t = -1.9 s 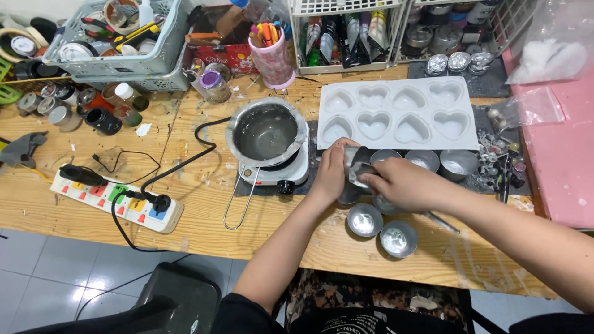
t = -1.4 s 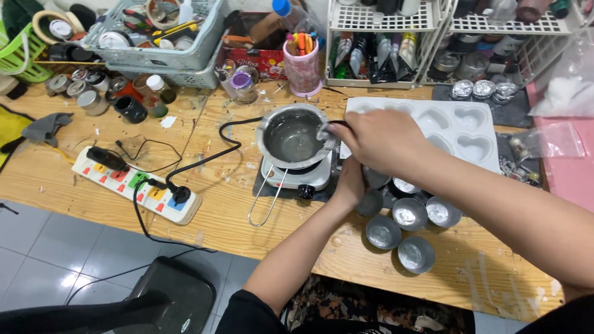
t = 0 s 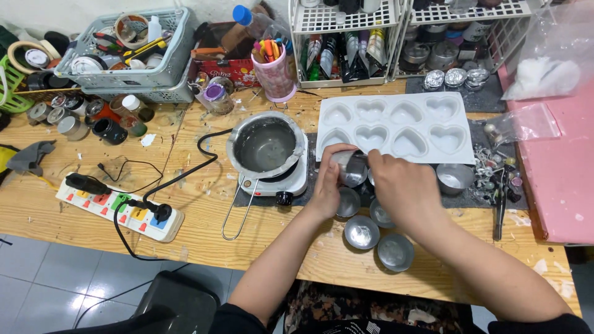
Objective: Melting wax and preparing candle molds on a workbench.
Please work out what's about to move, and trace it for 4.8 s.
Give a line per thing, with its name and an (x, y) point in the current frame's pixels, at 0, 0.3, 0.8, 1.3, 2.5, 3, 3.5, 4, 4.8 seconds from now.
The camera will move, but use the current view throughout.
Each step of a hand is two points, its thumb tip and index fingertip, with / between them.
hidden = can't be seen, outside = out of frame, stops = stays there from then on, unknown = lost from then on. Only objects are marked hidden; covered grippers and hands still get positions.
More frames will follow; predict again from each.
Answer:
small metal cup mold: (351, 167) (345, 170) (352, 172) (355, 173) (356, 166) (354, 172) (355, 170) (352, 167) (353, 181)
metal spoon: (362, 160) (355, 165) (365, 167) (365, 168) (371, 159) (372, 170) (371, 165) (365, 169) hidden
left hand: (330, 162)/(351, 149) (326, 162)/(346, 154) (333, 157)/(354, 158) (336, 157)/(357, 158) (332, 147)/(357, 149) (334, 150)/(362, 158) (334, 157)/(357, 151) (329, 162)/(351, 148) (340, 157)/(364, 173)
right hand: (383, 170)/(382, 167) (373, 179)/(373, 172) (368, 171)/(377, 172) (367, 169)/(378, 177) (394, 171)/(392, 163) (400, 182)/(398, 174) (399, 181)/(398, 177) (387, 184)/(388, 179) (378, 196)/(377, 188)

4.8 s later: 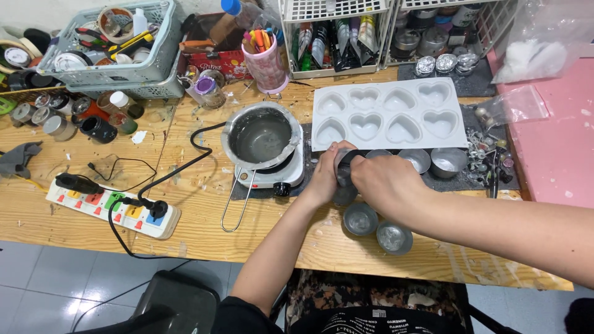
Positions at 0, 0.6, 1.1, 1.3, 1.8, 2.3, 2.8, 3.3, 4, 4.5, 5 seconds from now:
small metal cup mold: (346, 166) (357, 182) (362, 181) (361, 171) (348, 157) (342, 157) (343, 155) (337, 159) (344, 158) (346, 165) (354, 169)
metal spoon: hidden hidden hidden (366, 166) (395, 180) (292, 119) (293, 100) (388, 141) (353, 150) (353, 157) (364, 161)
left hand: (332, 142)/(357, 157) (355, 163)/(353, 188) (352, 157)/(357, 180) (346, 149)/(354, 173) (327, 142)/(347, 148) (315, 142)/(337, 138) (321, 135)/(349, 147) (311, 141)/(344, 143) (323, 154)/(340, 140) (327, 151)/(348, 152) (339, 153)/(358, 159)
right hand: (371, 179)/(371, 172) (380, 196)/(380, 192) (385, 200)/(385, 193) (383, 187)/(381, 185) (357, 170)/(369, 189) (274, 122)/(304, 130) (278, 118)/(317, 108) (398, 148)/(391, 137) (376, 160)/(374, 155) (378, 166)/(376, 160) (366, 169)/(377, 173)

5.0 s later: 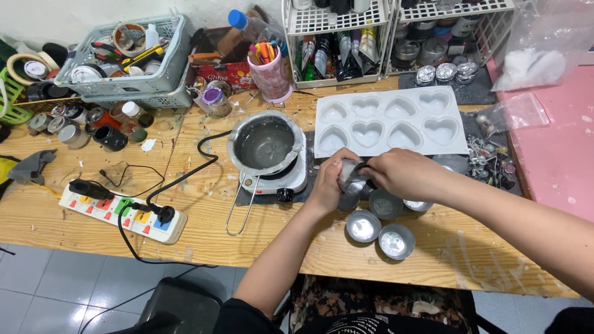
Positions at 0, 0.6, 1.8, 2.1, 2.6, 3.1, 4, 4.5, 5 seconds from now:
small metal cup mold: (353, 175) (353, 171) (360, 175) (344, 165) (349, 161) (348, 163) (343, 163) (351, 169) (359, 178)
metal spoon: (362, 167) (362, 160) (405, 197) (396, 171) (294, 114) (326, 113) (348, 129) (357, 151) (365, 168)
left hand: (338, 160)/(356, 166) (333, 156)/(354, 158) (345, 158)/(360, 166) (319, 151)/(342, 154) (323, 147)/(346, 144) (325, 146)/(349, 149) (320, 145)/(347, 149) (337, 147)/(357, 165) (347, 157)/(360, 172)
right hand: (364, 175)/(375, 179) (383, 177)/(385, 171) (363, 184)/(382, 200) (349, 159)/(372, 181) (283, 129)/(313, 113) (313, 127)/(346, 124) (350, 134)/(360, 125) (389, 167)/(379, 157) (382, 183)/(383, 178)

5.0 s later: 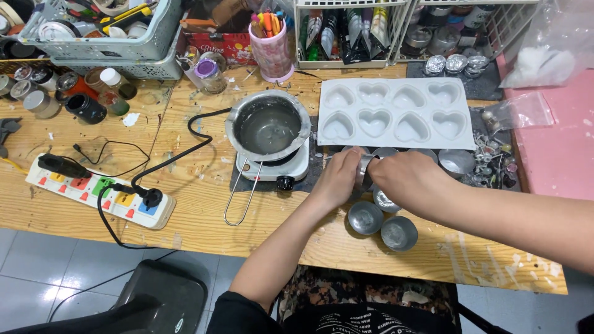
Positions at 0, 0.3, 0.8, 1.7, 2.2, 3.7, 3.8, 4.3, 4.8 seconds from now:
small metal cup mold: (366, 172) (368, 171) (373, 169) (363, 167) (370, 149) (373, 161) (375, 161) (371, 154) (366, 149)
metal spoon: (373, 161) (375, 162) (420, 205) (421, 201) (417, 190) (416, 194) (417, 195) (414, 190) (419, 172)
left hand: (356, 148)/(366, 165) (358, 150)/(371, 161) (363, 150)/(372, 157) (346, 169)/(367, 148) (358, 143)/(371, 124) (362, 144)/(379, 149) (364, 146)/(379, 147) (352, 147)/(370, 136) (346, 138)/(365, 131)
right hand: (390, 178)/(391, 174) (393, 183)/(387, 177) (371, 178)/(380, 197) (373, 175)/(376, 193) (373, 160)/(374, 181) (374, 172)/(377, 189) (375, 173)/(377, 189) (377, 165)/(392, 176) (381, 144)/(383, 169)

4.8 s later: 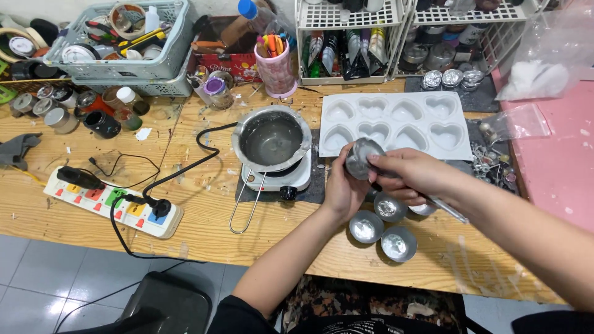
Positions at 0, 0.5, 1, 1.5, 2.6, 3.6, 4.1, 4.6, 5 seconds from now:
small metal cup mold: (362, 161) (349, 160) (352, 164) (361, 167) (370, 174) (357, 168) (362, 173) (360, 180) (363, 191)
metal spoon: (411, 183) (435, 125) (411, 131) (398, 100) (432, 164) (364, 162) (377, 166) (418, 178) (422, 186)
left hand: (343, 151)/(361, 144) (331, 147)/(359, 147) (335, 149)/(358, 148) (341, 154)/(362, 152) (355, 156)/(380, 156) (340, 154)/(361, 158) (340, 153)/(365, 159) (354, 156)/(366, 187) (361, 170)/(365, 195)
right hand: (375, 156)/(378, 180) (408, 141)/(422, 125) (401, 145)/(418, 143) (368, 123)/(375, 113) (408, 180)/(419, 171) (384, 173)/(389, 170) (404, 171)/(408, 171) (394, 172)/(387, 157) (392, 184)/(392, 173)

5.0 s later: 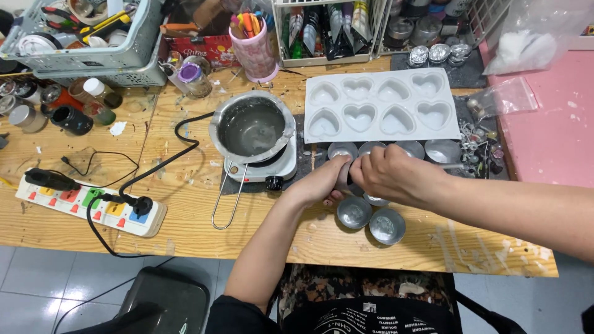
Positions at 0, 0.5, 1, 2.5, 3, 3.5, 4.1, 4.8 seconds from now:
small metal cup mold: (348, 176) (355, 176) (339, 147) (420, 188) (448, 214) (441, 209) stops
metal spoon: (407, 169) (361, 169) (346, 134) (496, 163) (492, 194) (521, 188) stops
metal tweezers: (485, 164) (485, 164) (485, 164) (485, 164) (485, 164) (485, 164) (504, 159) (545, 148)
left hand: (346, 155)/(351, 180) (348, 153)/(354, 177) (316, 133)/(340, 141) (408, 217)/(409, 158) (435, 235)/(448, 194) (409, 239)/(419, 192) (412, 228)/(408, 195) (420, 194)/(414, 169)
right hand: (377, 168)/(376, 157) (380, 185)/(379, 181) (342, 130)/(359, 157) (475, 179)/(476, 158) (462, 196)/(470, 173) (440, 237)/(458, 195) (490, 188)/(506, 175) (572, 164)/(581, 168)

